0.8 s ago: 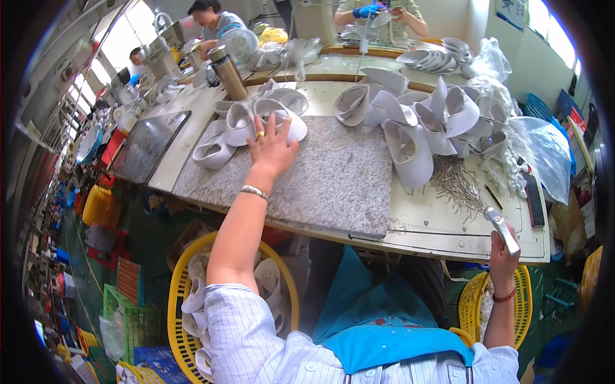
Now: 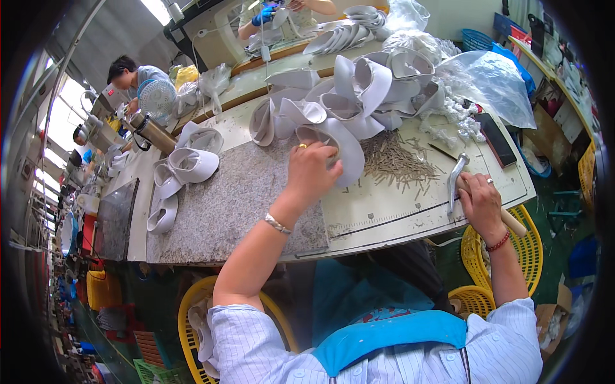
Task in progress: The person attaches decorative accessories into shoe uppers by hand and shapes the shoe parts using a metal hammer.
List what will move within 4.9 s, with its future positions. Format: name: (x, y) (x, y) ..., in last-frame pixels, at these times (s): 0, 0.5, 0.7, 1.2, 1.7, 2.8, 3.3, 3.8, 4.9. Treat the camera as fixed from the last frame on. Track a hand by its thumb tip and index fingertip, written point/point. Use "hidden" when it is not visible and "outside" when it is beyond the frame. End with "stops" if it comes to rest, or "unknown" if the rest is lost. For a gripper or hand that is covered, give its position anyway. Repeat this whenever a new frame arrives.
white peep-toe shoe upper: (336, 149) (276, 183) (275, 192) (276, 197) stops
small white decorative bow: hidden hidden hidden hidden (433, 148) (390, 164) (381, 188) (382, 191) (382, 198)
thin metal pin: hidden hidden hidden hidden hidden hidden (415, 156) (401, 181) (392, 198)
left hand: (339, 163)/(332, 149) (254, 184)/(269, 176) (273, 194)/(267, 189) (357, 202)/(351, 187) (430, 150)/(431, 143) (392, 164)/(394, 159) (378, 192)/(381, 186) (377, 191)/(382, 187) (377, 197)/(386, 196)
right hand: (464, 192)/(465, 176) (453, 185)/(455, 171) (445, 174)/(447, 161) (425, 165)/(427, 163) (422, 167)/(424, 164) (424, 163)/(423, 160) (419, 158)/(417, 155) (408, 178)/(406, 176) (396, 203)/(397, 203)

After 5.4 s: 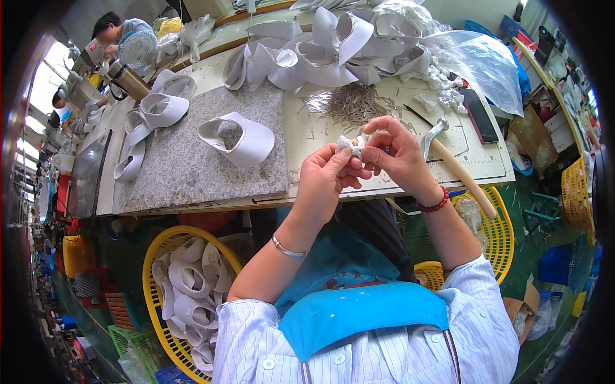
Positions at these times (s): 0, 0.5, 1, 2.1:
small white decorative bow: (351, 146) (372, 149) (367, 143) (371, 149)
left hand: (343, 147)/(352, 152) (373, 156)/(376, 146) (366, 145)/(374, 146) (372, 154)/(374, 150)
right hand: (363, 152)/(364, 132) (386, 151)/(384, 144) (384, 148)/(383, 144) (383, 149)/(378, 142)

